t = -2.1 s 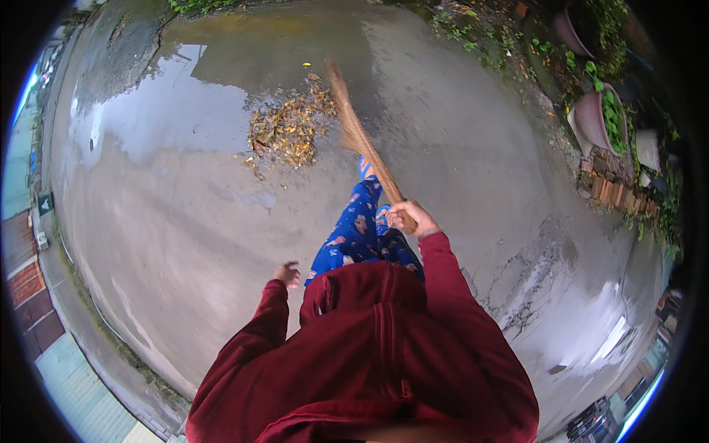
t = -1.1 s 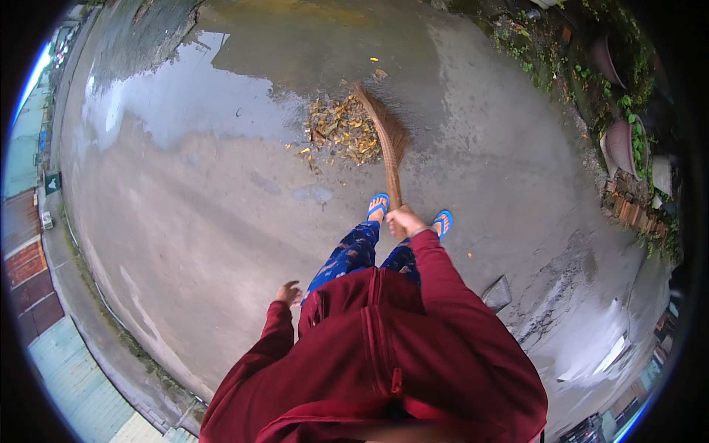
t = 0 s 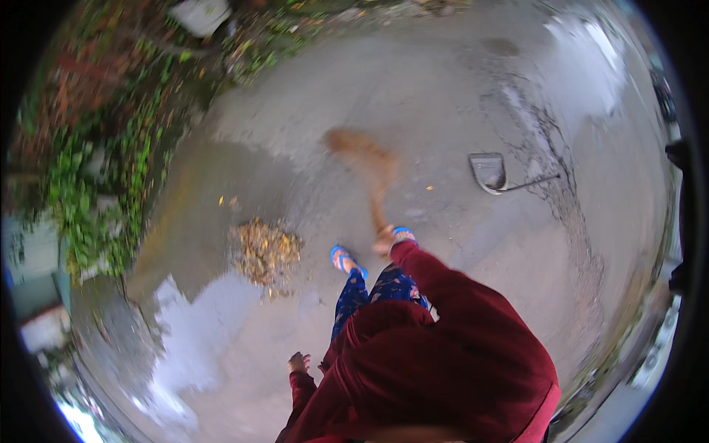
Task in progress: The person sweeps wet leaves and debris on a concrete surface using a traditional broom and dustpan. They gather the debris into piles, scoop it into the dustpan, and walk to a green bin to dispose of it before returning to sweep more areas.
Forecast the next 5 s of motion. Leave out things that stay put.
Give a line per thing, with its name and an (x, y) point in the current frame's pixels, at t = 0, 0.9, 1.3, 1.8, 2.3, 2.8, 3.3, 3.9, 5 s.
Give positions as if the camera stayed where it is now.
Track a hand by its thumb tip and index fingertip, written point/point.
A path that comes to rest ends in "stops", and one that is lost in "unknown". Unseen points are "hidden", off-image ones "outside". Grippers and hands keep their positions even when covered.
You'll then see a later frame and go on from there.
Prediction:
straw broom: (376, 183) (486, 222) (427, 252) (362, 271) (385, 271) (482, 181) (355, 261) (333, 234) (228, 201)
long-handled gray dustpan: (491, 177) (491, 177) (491, 177) (491, 177) (491, 177) (491, 177) (489, 173) (424, 133) (259, 108)
left hand: (302, 352)/(301, 348) (360, 299)/(354, 289) (357, 350)/(352, 343) (371, 270)/(371, 270) (389, 291)/(388, 298) (491, 201)/(490, 208) (388, 268)/(384, 271) (368, 244)/(365, 245) (240, 196)/(243, 196)
right hand: (381, 238)/(384, 240) (495, 277)/(496, 277) (445, 297)/(445, 297) (394, 322)/(396, 321) (542, 217)/(538, 219) (548, 182)/(547, 182) (535, 151)/(532, 159) (492, 60)/(491, 73) (256, 34)/(266, 34)

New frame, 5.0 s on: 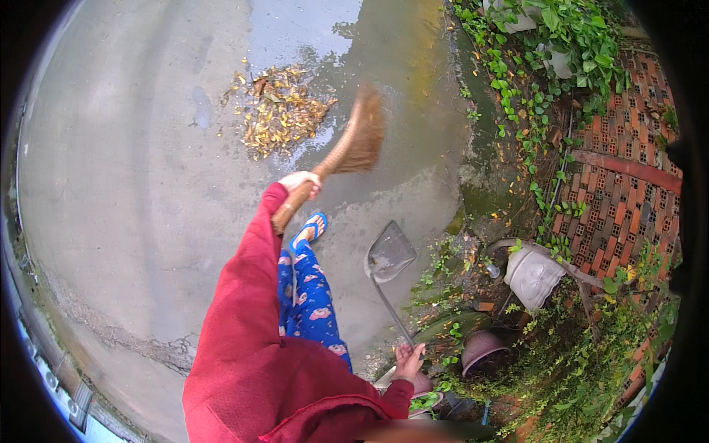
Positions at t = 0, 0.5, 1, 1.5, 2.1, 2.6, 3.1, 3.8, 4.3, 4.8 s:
straw broom: (331, 162) (298, 167) (261, 157) (205, 257) (319, 147) (344, 109) (276, 149) (269, 120) (345, 126) (277, 121)
long-handled gray dustpan: (387, 256) (386, 230) (387, 193) (377, 131) (347, 88) (351, 81) (351, 87) (348, 94) (371, 98) (357, 92)
pile of wet leaves: (279, 111) (279, 111) (279, 111) (279, 111) (283, 87) (295, 72) (297, 57) (299, 51) (321, 59) (344, 69)
left hand: (319, 183)/(318, 183) (278, 220)/(283, 222) (238, 230)/(238, 201) (228, 270)/(227, 271) (374, 170)/(360, 170) (381, 135)/(381, 141) (311, 200)/(301, 194) (293, 155)/(266, 143) (358, 171)/(337, 150) (281, 172)/(267, 148)
right hand: (425, 345)/(416, 346) (461, 297)/(453, 302) (476, 222)/(476, 217) (452, 112)/(455, 119) (409, 60)/(412, 58) (390, 42)/(396, 43) (406, 41)/(409, 45) (418, 62)/(421, 67) (403, 57)/(409, 64) (402, 59)/(405, 65)

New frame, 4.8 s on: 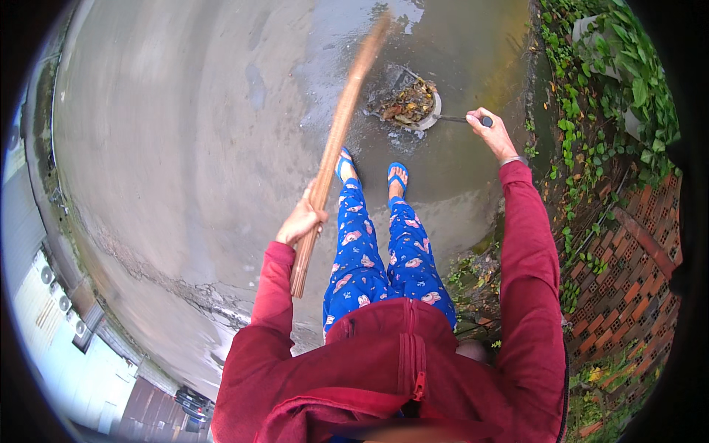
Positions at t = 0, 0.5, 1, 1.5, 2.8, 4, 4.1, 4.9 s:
straw broom: (330, 158) (387, 152) (275, 262) (243, 255) outside hidden hidden hidden
long-handled gray dustpan: (419, 109) (421, 110) (410, 130) (419, 122) outside hidden hidden hidden
pile of wet leaves: (408, 104) (415, 104) (406, 118) (418, 113) outside hidden hidden hidden
left hand: (328, 216)/(318, 181) (382, 210)/(374, 179) (301, 290)/(287, 274) (217, 250)/(217, 247) outside unknown
right hand: (469, 117)/(472, 120) (467, 114)/(473, 127) (488, 103)/(488, 109) (513, 133)/(508, 137) unknown

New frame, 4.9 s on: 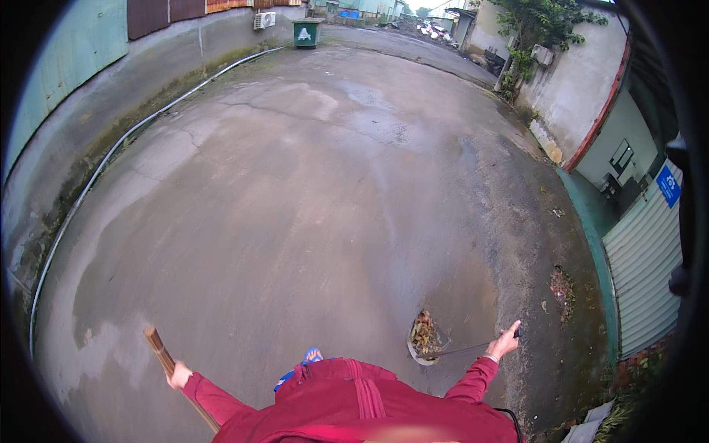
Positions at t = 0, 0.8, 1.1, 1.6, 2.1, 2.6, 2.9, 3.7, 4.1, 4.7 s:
straw broom: (181, 380) (209, 245) (215, 190) (249, 123) (250, 111) (267, 81) (268, 84) (286, 59) (281, 60) (289, 47)
long-handled gray dustpan: (425, 342) (382, 200) (378, 165) (368, 122) (356, 96) (348, 77) (347, 70) (341, 55) (337, 49) (334, 45)
pile of wet leaves: (425, 336) (379, 190) (374, 155) (364, 113) (352, 87) (346, 71) (344, 64) (339, 51) (335, 44) (332, 41)
left hand: (166, 371)/(165, 369) (188, 236)/(191, 238) (206, 172)/(203, 172) (232, 120)/(236, 121) (242, 101)/(241, 102) (258, 77)/(261, 78) (259, 79)/(260, 81) (279, 56)/(281, 57) (277, 57)/(276, 58) (284, 45)/(286, 46)
right hand: (520, 322)/(512, 328) (453, 171)/(449, 177) (440, 140)/(439, 146) (411, 95)/(409, 99) (397, 75)/(396, 78) (379, 60)/(378, 63) (376, 53)/(376, 56) (363, 42)/(362, 43) (358, 36)/(357, 38) (353, 32)/(352, 34)

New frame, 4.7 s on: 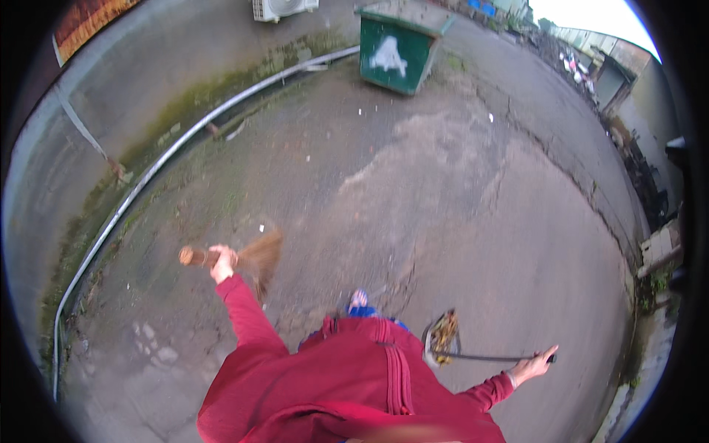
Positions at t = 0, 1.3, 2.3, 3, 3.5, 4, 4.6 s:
straw broom: (237, 260) (339, 119) (337, 82) (379, 96) (475, 168) (513, 204) (497, 223)
long-handled gray dustpan: (442, 342) (427, 35) outside (405, 7) (371, 26) (312, 70) (361, 236)
pile of wet leaves: (444, 334) (418, 48) outside (421, 16) hidden hidden hidden
left hand: (210, 259)/(219, 253) (320, 113)/(323, 113) (326, 73)/(327, 76) (373, 90)/(370, 91) (476, 175)/(474, 177) (521, 220)/(520, 222) (515, 222)/(515, 225)
right hand: (556, 346)/(544, 354) (436, 16)/(439, 22) (490, 39)/(483, 37) (458, 11)/(454, 14) unknown

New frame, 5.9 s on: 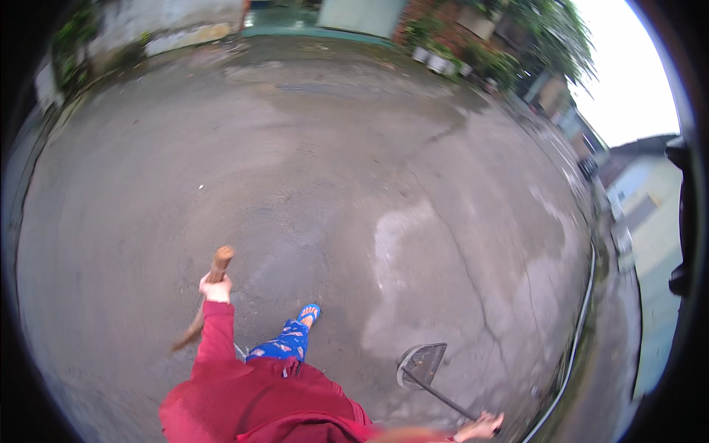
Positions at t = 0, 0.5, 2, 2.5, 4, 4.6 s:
straw broom: (207, 301) (262, 189) (299, 76) (269, 59) (260, 28) (304, 37)
long-handled gray dustpan: (419, 368) (445, 274) (377, 77) (345, 61) (306, 49) (308, 54)
left hand: (204, 269)/(208, 267) (243, 186)/(251, 179) (292, 75)/(296, 77) (270, 59)/(271, 61) (261, 31)/(261, 31) (300, 35)/(300, 39)
right hand: (508, 414)/(505, 411) (536, 275)/(532, 275) (407, 59)/(406, 60) (386, 45)/(385, 47) (332, 40)/(331, 44) (315, 47)/(319, 51)

